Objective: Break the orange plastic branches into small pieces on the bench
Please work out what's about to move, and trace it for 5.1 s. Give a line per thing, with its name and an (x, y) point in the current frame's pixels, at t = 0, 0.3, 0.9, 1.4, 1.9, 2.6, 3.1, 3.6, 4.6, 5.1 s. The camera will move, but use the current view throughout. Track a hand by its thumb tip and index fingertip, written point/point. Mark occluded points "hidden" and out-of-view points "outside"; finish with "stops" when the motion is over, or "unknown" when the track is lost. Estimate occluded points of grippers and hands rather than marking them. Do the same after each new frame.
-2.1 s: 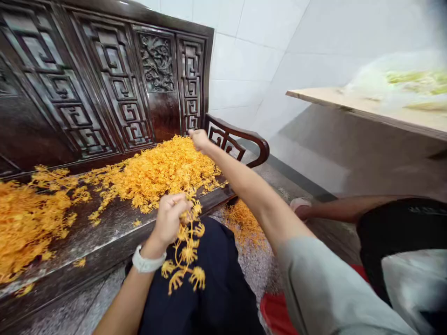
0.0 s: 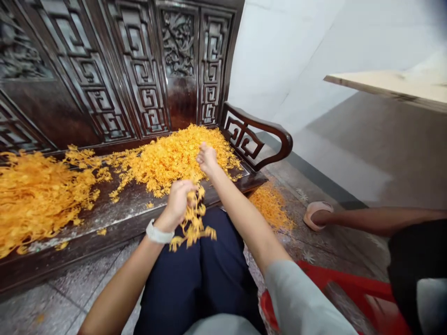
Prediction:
orange plastic branch: (193, 220) (198, 232) (195, 216) (195, 215) (206, 228) (199, 221) (195, 245) (169, 189) (170, 192) (167, 184)
left hand: (203, 192)/(191, 200) (208, 201)/(190, 214) (204, 191)/(192, 197) (201, 190)/(191, 196) (220, 212)/(198, 223) (203, 197)/(186, 206) (205, 209)/(188, 219) (178, 169)/(168, 172) (174, 173)/(160, 186) (168, 164)/(162, 170)
right hand: (206, 138)/(210, 146) (205, 145)/(206, 149) (186, 149)/(180, 167) (192, 148)/(194, 153) (199, 152)/(197, 152) (195, 161)/(194, 170) (215, 129)/(217, 137) (177, 157)/(184, 160) (204, 151)/(205, 156) (197, 145)/(198, 153)

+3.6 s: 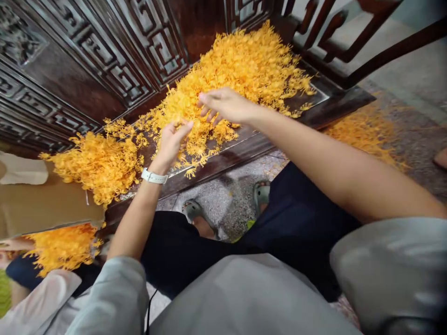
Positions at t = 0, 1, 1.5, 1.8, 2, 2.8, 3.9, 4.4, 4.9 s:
orange plastic branch: (192, 149) (194, 152) (190, 142) (190, 133) (190, 131) (178, 162) (182, 163) (180, 168) (177, 182)
left hand: (195, 119)/(186, 128) (193, 127)/(181, 146) (184, 116)/(179, 127) (184, 112)/(182, 121) (182, 109)/(179, 118) (179, 113)/(171, 130) (203, 117)/(205, 135) (204, 119)/(193, 138) (196, 137)/(188, 155)
right hand: (193, 101)/(205, 104) (235, 78)/(238, 87) (222, 71)/(226, 85) (198, 89)/(207, 94) (191, 118)/(204, 119) (233, 117)/(239, 118) (206, 77)/(215, 88) (199, 62)/(208, 81) (229, 70)/(234, 70)

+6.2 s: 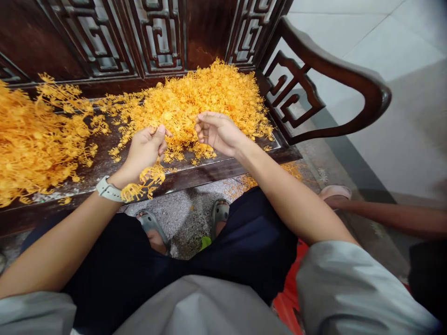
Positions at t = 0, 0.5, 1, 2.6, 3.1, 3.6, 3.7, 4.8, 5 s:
orange plastic branch: (154, 171) (154, 173) (157, 192) (146, 169) (129, 156) (152, 160) (165, 159) (126, 106) (125, 97)
left hand: (169, 124)/(169, 137) (174, 127)/(171, 141) (191, 146)/(180, 162) (165, 137)/(162, 135) (149, 119)/(148, 121) (170, 122)/(168, 125) (181, 122)/(179, 125) (143, 98)/(131, 83) (144, 99)/(134, 88)
right hand: (192, 115)/(197, 123) (188, 112)/(192, 118) (216, 98)/(218, 102) (170, 170)/(168, 184) (188, 116)/(186, 112) (186, 120)/(186, 113) (176, 120)/(188, 121) (135, 124)/(148, 109) (137, 117)/(149, 111)

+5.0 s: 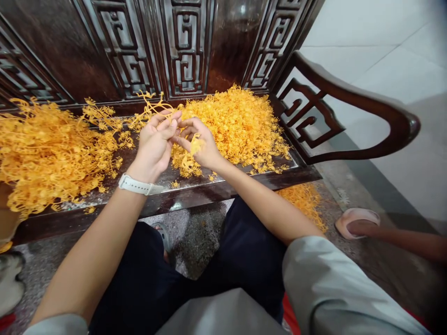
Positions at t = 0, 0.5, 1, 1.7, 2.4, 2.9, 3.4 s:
orange plastic branch: (162, 119) (149, 110) (167, 118) (110, 91) (111, 100) (163, 96) (181, 112)
left hand: (178, 121)/(170, 112) (167, 113)/(160, 107) (179, 124)/(174, 114) (129, 92)/(131, 95) (93, 82)/(113, 97) (171, 100)/(171, 100) (188, 118)/(185, 115)
right hand: (172, 137)/(179, 131) (195, 116)/(195, 117) (178, 134)/(185, 131) (181, 146)/(183, 141) (188, 128)/(190, 134) (177, 131)/(178, 138) (201, 107)/(202, 124)

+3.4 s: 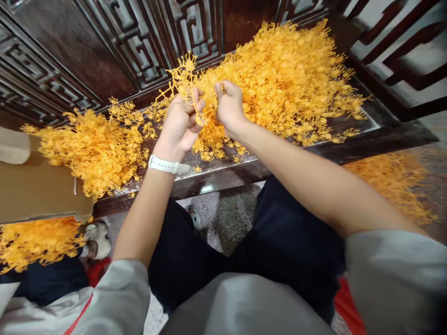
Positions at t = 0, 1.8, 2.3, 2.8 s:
orange plastic branch: (184, 88) (185, 127) (159, 121) (138, 114)
left hand: (194, 94)/(188, 91) (182, 121)/(171, 115) (147, 120)/(145, 119) (141, 113)/(129, 102)
right hand: (211, 75)/(216, 97) (229, 42)/(222, 69) (183, 91)/(180, 111) (189, 93)/(198, 111)

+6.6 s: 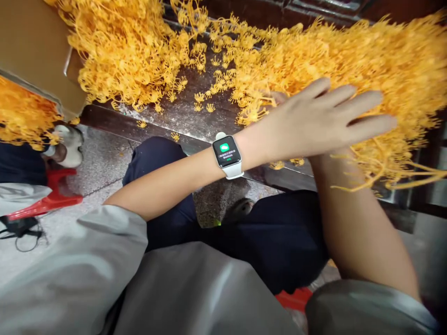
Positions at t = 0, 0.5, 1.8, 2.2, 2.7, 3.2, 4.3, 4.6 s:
orange plastic branch: (346, 121) (333, 97) hidden outside (374, 53) (325, 105) (304, 114) (323, 115)

